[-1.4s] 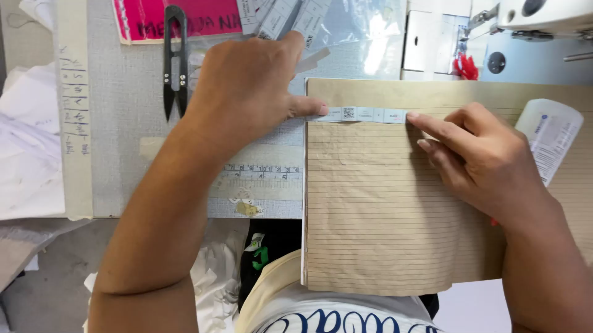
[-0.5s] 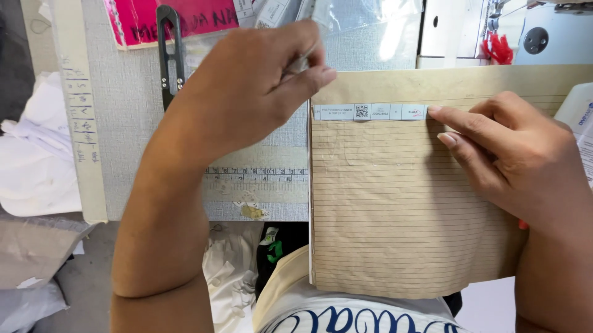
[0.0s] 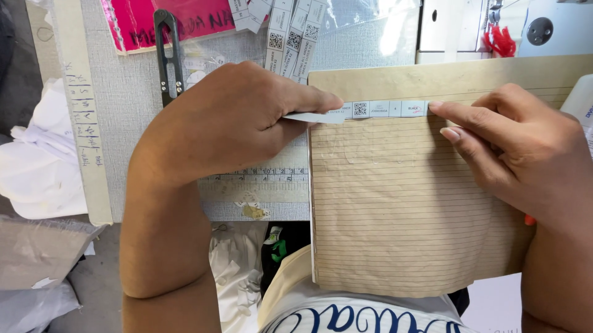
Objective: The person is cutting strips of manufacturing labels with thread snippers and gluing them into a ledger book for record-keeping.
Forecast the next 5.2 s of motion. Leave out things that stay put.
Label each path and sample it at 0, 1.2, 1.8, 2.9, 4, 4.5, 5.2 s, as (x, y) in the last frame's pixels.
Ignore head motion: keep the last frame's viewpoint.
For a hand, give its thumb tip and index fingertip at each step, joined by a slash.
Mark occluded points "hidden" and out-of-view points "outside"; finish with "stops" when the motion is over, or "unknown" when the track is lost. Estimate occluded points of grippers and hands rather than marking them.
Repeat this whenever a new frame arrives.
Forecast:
QR-code label strip: (315, 117) (313, 114) (252, 53) (280, 85) (410, 126) (362, 140) (368, 138)
QR-code label strip: (315, 117) (313, 114) (250, 63) (264, 107) outside (294, 117) (289, 104)
left hand: (309, 125)/(335, 103) (306, 122)/(328, 102) (276, 34)/(359, 68) (281, 22)/(350, 122) outside (334, 152)/(324, 132) (317, 131)/(295, 127)
right hand: (446, 132)/(437, 105) (447, 131)/(433, 103) (456, 142)/(438, 115) (325, 30)/(340, 16) (412, 134)/(407, 124) (395, 147)/(383, 145) (420, 140)/(425, 120)

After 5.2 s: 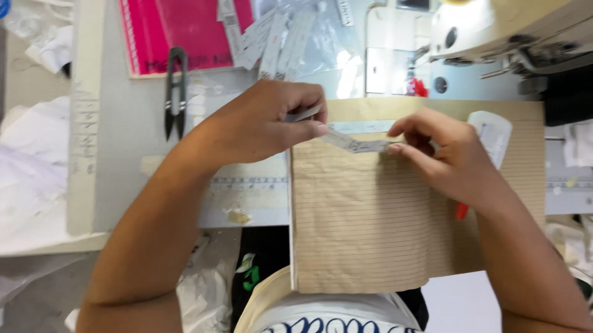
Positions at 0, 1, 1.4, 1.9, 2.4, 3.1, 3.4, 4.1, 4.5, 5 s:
QR-code label strip: (357, 144) (341, 156) stops
QR-code label strip: (306, 113) (296, 133) (287, 138) (287, 137) (286, 132) (287, 131) (281, 138) stops
left hand: (326, 131)/(309, 130) (311, 144)/(281, 139) (307, 156)/(272, 133) (303, 151)/(276, 135) (305, 144)/(272, 134) (307, 140)/(271, 135) (308, 156)/(270, 140) (309, 156)/(272, 137) (307, 159)/(274, 132) (309, 152)/(273, 138)
right hand: (392, 149)/(393, 135) (378, 153)/(388, 149) (375, 152)/(385, 147) (379, 150)/(386, 145) (391, 163)/(370, 145) (395, 159)/(373, 143) (405, 157)/(381, 144) (402, 165)/(375, 155) (402, 164)/(375, 154) (403, 161)/(375, 145)

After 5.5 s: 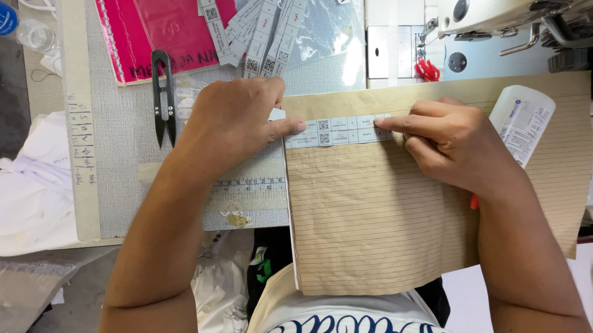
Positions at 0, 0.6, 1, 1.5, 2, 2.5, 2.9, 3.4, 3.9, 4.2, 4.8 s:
QR-code label strip: (277, 115) (250, 111) (207, 87) (243, 205) (326, 172) (311, 190) (317, 173) (341, 168) (352, 164) (380, 192) (380, 192)
left hand: (305, 131)/(270, 110) (316, 110)/(291, 88) outside/(290, 18) (290, 120)/(301, 16) (296, 70)/(281, 71) (310, 119)/(286, 62) (303, 156)/(279, 89) (299, 152)/(275, 91) (300, 133)/(275, 87) (284, 83)/(287, 67) (283, 183)/(281, 146)
right hand: (410, 136)/(381, 121) (438, 99)/(420, 92) (301, 128)/(294, 82) (296, 96)/(320, 101) (351, 119)/(346, 121) (341, 142)/(335, 139) (350, 133)/(357, 137) (392, 133)/(395, 129) (397, 129)/(423, 129) (431, 131)/(439, 121) (392, 167)/(393, 130)

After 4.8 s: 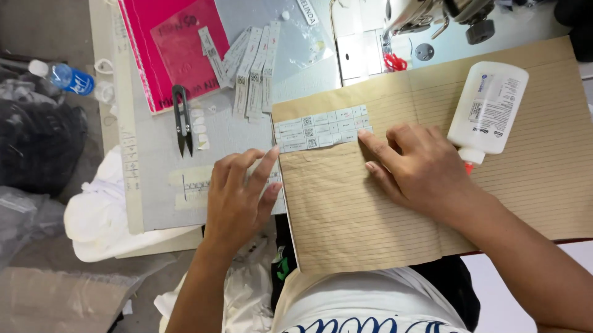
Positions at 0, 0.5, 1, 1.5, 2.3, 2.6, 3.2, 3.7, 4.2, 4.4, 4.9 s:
white glue bottle with orange tip: (487, 111) (487, 111) (487, 111) (487, 111) (487, 111) (487, 111) (487, 111) (460, 110) (469, 116) (459, 97) (399, 97)
QR-code label strip: (324, 141) (324, 141) (324, 141) (324, 141) (324, 141) (324, 141) (324, 141) (324, 141) (324, 141) (332, 137) (347, 130)
left hand: (280, 182)/(275, 152) (291, 193)/(277, 153) (291, 190)/(276, 155) (289, 191)/(275, 159) (290, 194)/(274, 159) (290, 194)/(273, 157) (255, 179)/(246, 150) (363, 146)/(377, 117) (354, 142)/(364, 118) (340, 132)/(347, 112) (331, 129)/(338, 109)
right hand: (370, 167)/(363, 135) (367, 172)/(359, 140) (366, 171)/(359, 140) (364, 171)/(355, 142) (365, 174)/(355, 143) (365, 174)/(354, 143) (486, 127)/(485, 103) (443, 117)/(512, 64) (484, 117)/(499, 95) (453, 120)/(495, 93) (398, 115)/(441, 80)

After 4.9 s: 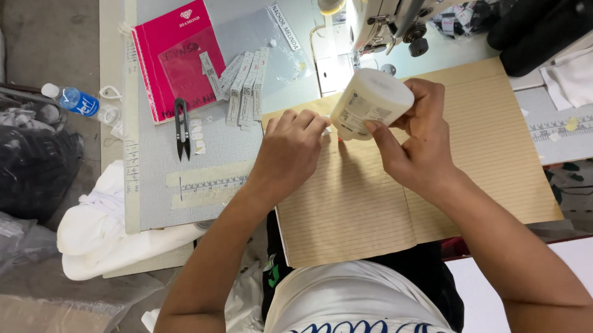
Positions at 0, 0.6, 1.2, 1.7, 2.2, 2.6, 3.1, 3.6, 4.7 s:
white glue bottle with orange tip: (370, 105) (431, 82) (447, 104) stops
QR-code label strip: (327, 131) (320, 141) (307, 139) stops
QR-code label strip: (237, 88) (237, 88) (237, 88) (237, 88) (237, 88) (237, 88) (237, 88) (237, 88) (226, 83)
left hand: (319, 137)/(324, 120) (322, 152)/(321, 111) (334, 154)/(346, 124) (258, 146)/(267, 125) (275, 179)/(277, 147) (279, 182)/(281, 150) (280, 180)/(282, 149) (230, 151)/(234, 139) (232, 90)/(221, 64)
right hand: (371, 120)/(401, 89) (438, 89)/(463, 75) (466, 123)/(505, 89) (359, 163)/(348, 136) (347, 171)/(345, 140) (347, 174)/(349, 141) (346, 173)/(352, 139) (366, 161)/(370, 144) (421, 174)/(421, 164)

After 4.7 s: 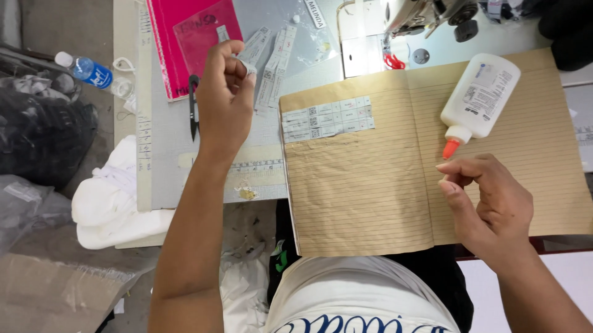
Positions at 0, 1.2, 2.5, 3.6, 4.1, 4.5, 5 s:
black thread snippers: (194, 107) (220, 140) (397, 228) (392, 224) (396, 227) (399, 232) (399, 234)
QR-code label strip: (246, 68) (162, 120) (383, 173) (375, 145) (387, 160) (389, 166) (391, 175)
left hand: (252, 75)/(242, 46) (181, 150)/(152, 111) (371, 205)/(385, 169) (365, 196)/(364, 152) (374, 205)/(377, 158) (380, 211)/(380, 165) (380, 218)/(384, 176)
right hand: (446, 181)/(447, 170) (237, 156)/(218, 143) (410, 212)/(385, 226) (408, 216)/(372, 204) (408, 216)/(378, 176) (409, 214)/(386, 178) (407, 215)/(390, 178)

